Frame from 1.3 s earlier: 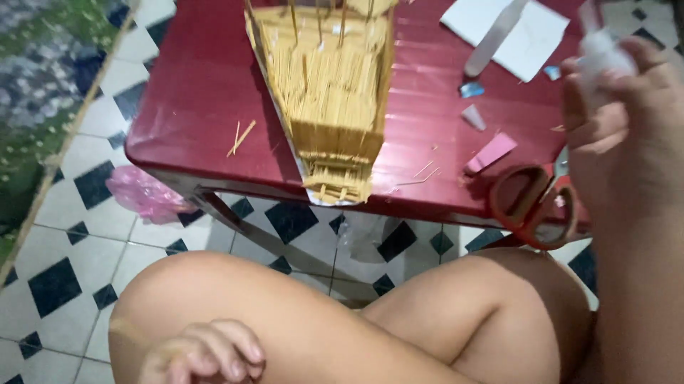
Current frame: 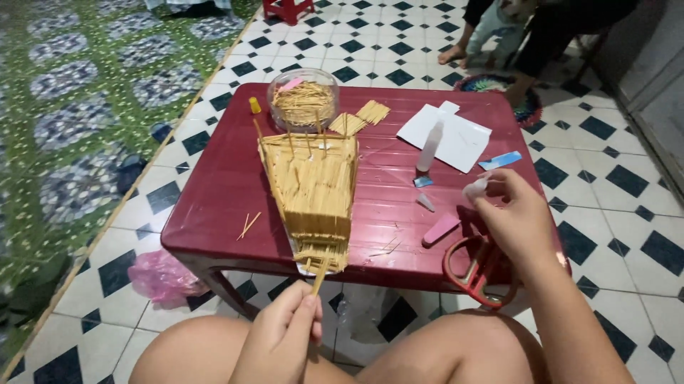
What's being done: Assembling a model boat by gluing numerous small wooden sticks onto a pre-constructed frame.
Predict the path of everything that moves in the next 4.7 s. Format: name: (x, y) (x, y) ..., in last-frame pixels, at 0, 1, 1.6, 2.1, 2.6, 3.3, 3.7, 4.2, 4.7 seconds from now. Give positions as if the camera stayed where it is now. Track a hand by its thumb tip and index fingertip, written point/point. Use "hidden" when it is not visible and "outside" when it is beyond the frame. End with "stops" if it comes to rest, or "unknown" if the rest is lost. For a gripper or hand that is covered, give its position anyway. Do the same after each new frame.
small white glue bottle: (477, 189) (459, 193) (451, 202) stops
small bunch of wooden sticks: (318, 279) (305, 286) (300, 285) (310, 307) (298, 302) (299, 301) (290, 298) (296, 293) (312, 288)
left hand: (308, 300)/(319, 322) (294, 307)/(307, 327) (290, 307)/(302, 328) (297, 325)/(297, 344) (275, 313)/(298, 306) (287, 305)/(295, 286) (272, 301)/(285, 282) (271, 299)/(284, 280) (281, 298)/(290, 288)
right hand: (476, 199)/(480, 180) (455, 206)/(477, 183) (460, 197)/(468, 176) (328, 315)/(297, 283) (326, 312)/(319, 296) (317, 326)/(304, 301) (311, 322)/(303, 302) (322, 312)/(319, 305) (342, 297)/(337, 289)

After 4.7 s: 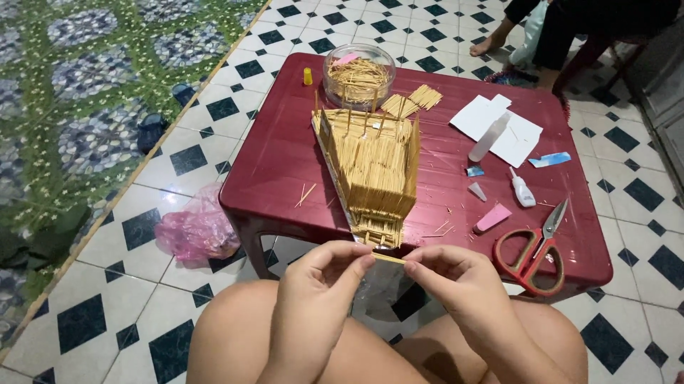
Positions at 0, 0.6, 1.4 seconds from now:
small bunch of wooden sticks: (388, 258) (394, 275) (384, 253)
left hand: (367, 264)/(372, 256) (377, 293)/(380, 277) (373, 276)/(377, 259)
right hand: (413, 271)/(405, 263) (415, 280)/(410, 277) (426, 259)/(411, 225)

